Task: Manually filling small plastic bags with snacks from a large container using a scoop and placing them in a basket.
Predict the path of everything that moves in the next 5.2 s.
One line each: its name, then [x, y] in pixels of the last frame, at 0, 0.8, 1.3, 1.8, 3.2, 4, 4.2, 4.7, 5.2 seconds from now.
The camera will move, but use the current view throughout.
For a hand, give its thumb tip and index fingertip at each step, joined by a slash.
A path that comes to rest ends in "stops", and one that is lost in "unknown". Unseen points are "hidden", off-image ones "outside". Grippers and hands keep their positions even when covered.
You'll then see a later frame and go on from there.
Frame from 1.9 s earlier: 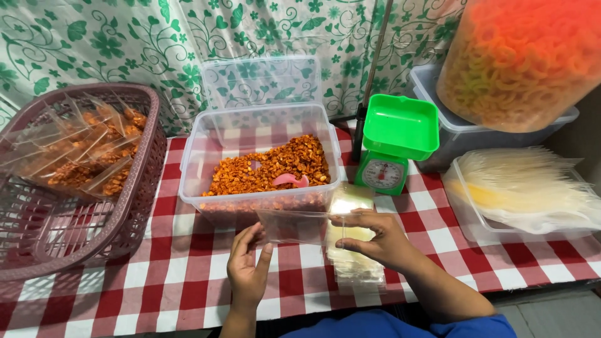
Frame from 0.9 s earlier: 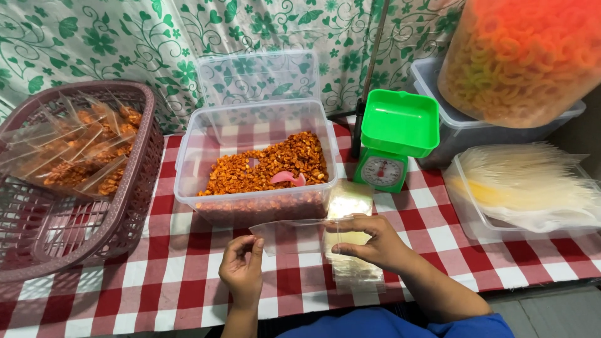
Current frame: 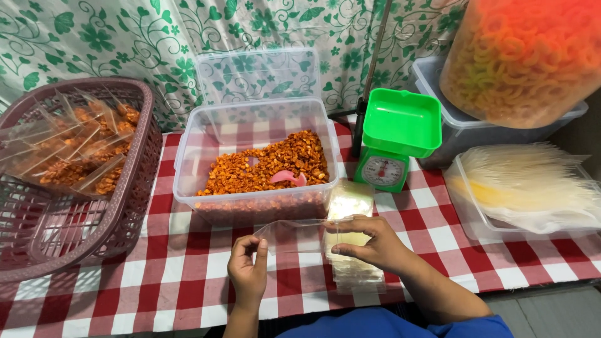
small clear plastic bag: [296, 237] [298, 256] [297, 246] [301, 239] [301, 240] [303, 238] [306, 238] [309, 246] [312, 245]
left hand: [263, 243]/[261, 242] [257, 271]/[261, 280] [260, 256]/[254, 257] [266, 254]/[260, 250] [264, 244]/[266, 238] [265, 239]/[270, 239] [262, 246]/[266, 234] [276, 260]/[270, 253] [268, 253]/[270, 251]
right hand: [333, 253]/[326, 227] [341, 259]/[328, 238] [340, 254]/[329, 230] [340, 250]/[333, 226] [341, 253]/[333, 229] [343, 250]/[333, 225] [346, 249]/[336, 224] [352, 252]/[340, 227] [355, 253]/[344, 228]

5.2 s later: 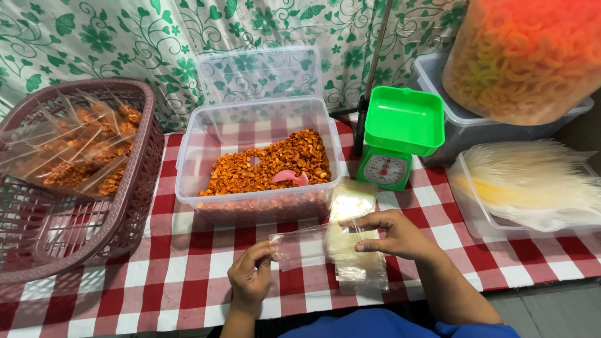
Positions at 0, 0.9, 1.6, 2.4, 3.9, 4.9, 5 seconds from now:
small clear plastic bag: [315, 244] [317, 247] [315, 247] [314, 245] [281, 226] [264, 229] [263, 229]
pink plastic scoop: [286, 177] [286, 177] [286, 177] [286, 177] [287, 175] [278, 167] [274, 166]
left hand: [270, 253]/[272, 250] [274, 260]/[273, 258] [270, 257]/[269, 254] [263, 254]/[265, 250] [307, 239]/[286, 200] [282, 235]/[268, 201] [280, 234]/[268, 200]
right hand: [358, 252]/[347, 227] [359, 251]/[347, 230] [355, 251]/[344, 231] [353, 251]/[342, 227] [310, 178]/[305, 167] [287, 161]/[294, 157] [265, 172]/[294, 162]

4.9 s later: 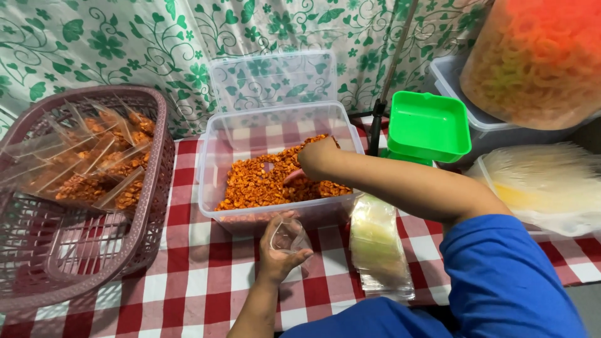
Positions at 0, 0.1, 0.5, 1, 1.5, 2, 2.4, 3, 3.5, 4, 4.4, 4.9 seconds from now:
small clear plastic bag: [290, 244] [289, 243] [290, 244] [290, 244] [280, 258] [235, 139] [271, 143] [270, 145] [242, 159] [216, 170] stops
pink plastic scoop: [294, 176] [291, 175] [273, 182] [272, 179] [280, 152] [313, 121] [320, 91] [280, 94] [261, 80] [255, 161] [258, 169] [277, 161]
left hand: [310, 250]/[292, 215] [308, 249]/[291, 213] [306, 251]/[283, 215] [317, 259]/[297, 223] [320, 286]/[284, 222] [266, 133]/[235, 102] [303, 144]/[279, 112] [303, 133]/[273, 108] [259, 129]/[231, 108] [244, 160]/[200, 141] stops
right hand: [304, 170]/[310, 165] [282, 182]/[312, 171] [283, 176]/[293, 183] [277, 173]/[279, 175] [299, 145]/[303, 151] [345, 112]/[350, 120] [352, 78]/[367, 86] [294, 63]/[293, 69] [300, 71]/[299, 83] [274, 165]/[277, 163] [270, 182]/[269, 180] [281, 155]/[282, 158]

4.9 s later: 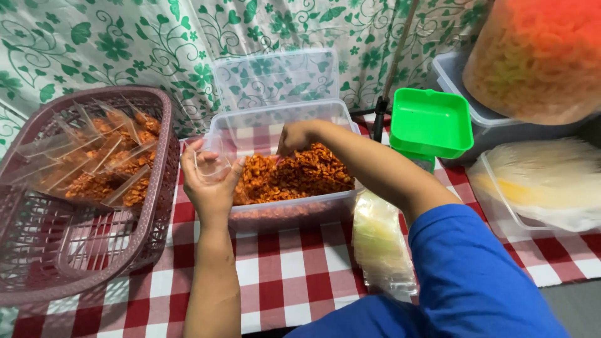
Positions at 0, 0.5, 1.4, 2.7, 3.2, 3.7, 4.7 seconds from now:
small clear plastic bag: [216, 169] [232, 161] [269, 155] [239, 171] [238, 171] [243, 168] [269, 157]
pink plastic scoop: [278, 161] [291, 129] [275, 113] [262, 164] [264, 166] [286, 133] [293, 107]
left hand: [245, 159]/[200, 143] [256, 161]/[225, 140] [298, 145]/[274, 127] [266, 177]/[231, 151] [264, 176]/[231, 155] [268, 174]/[236, 148] [296, 156]/[269, 126]
right hand: [282, 155]/[283, 157] [319, 118]/[320, 126] [282, 107]/[288, 83] [276, 157]/[277, 158] [272, 163]/[272, 165] [312, 122]/[324, 126] [317, 89]/[333, 93]

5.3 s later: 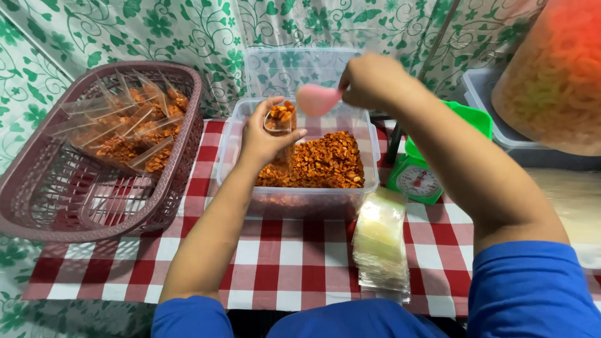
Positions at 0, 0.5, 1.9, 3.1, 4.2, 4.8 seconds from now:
small clear plastic bag: [281, 131] [286, 142] [466, 107] [458, 115] [406, 76] [354, 98]
pink plastic scoop: [317, 99] hidden [315, 180] stops
left hand: [305, 133]/[284, 103] [317, 144]/[282, 86] [331, 240]/[328, 225] [330, 242]/[329, 232] stops
right hand: [349, 93]/[340, 93] [306, 165]/[308, 162] [446, 121]/[476, 91] [460, 192]/[480, 184] [414, 98]/[403, 56] [351, 99]/[343, 87]

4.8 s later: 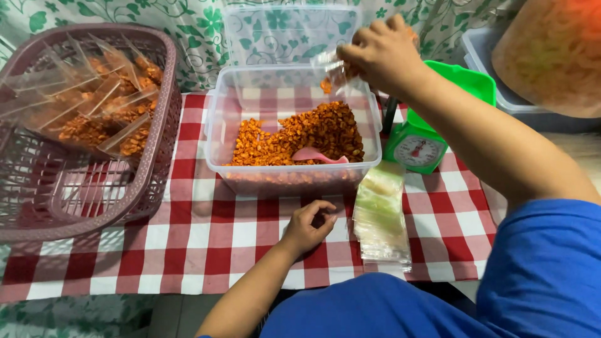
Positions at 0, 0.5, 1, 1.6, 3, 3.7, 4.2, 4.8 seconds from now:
small clear plastic bag: [355, 62] [349, 70] [362, 49] [410, 43] [475, 76] [475, 76] [473, 73] [370, 200]
left hand: [335, 218]/[334, 210] [333, 217]/[332, 209] [334, 217]/[332, 208] [333, 217]/[332, 207] [334, 219]/[334, 210] [333, 219]/[333, 210] [305, 222]/[301, 211] [304, 227]/[300, 212]
right hand: [352, 63]/[344, 49] [345, 65]/[340, 62] [366, 54]/[355, 34] [398, 47]/[411, 19] [457, 159]/[496, 147] [502, 129]/[557, 112] [471, 51]/[500, 31] [368, 198]/[364, 172]

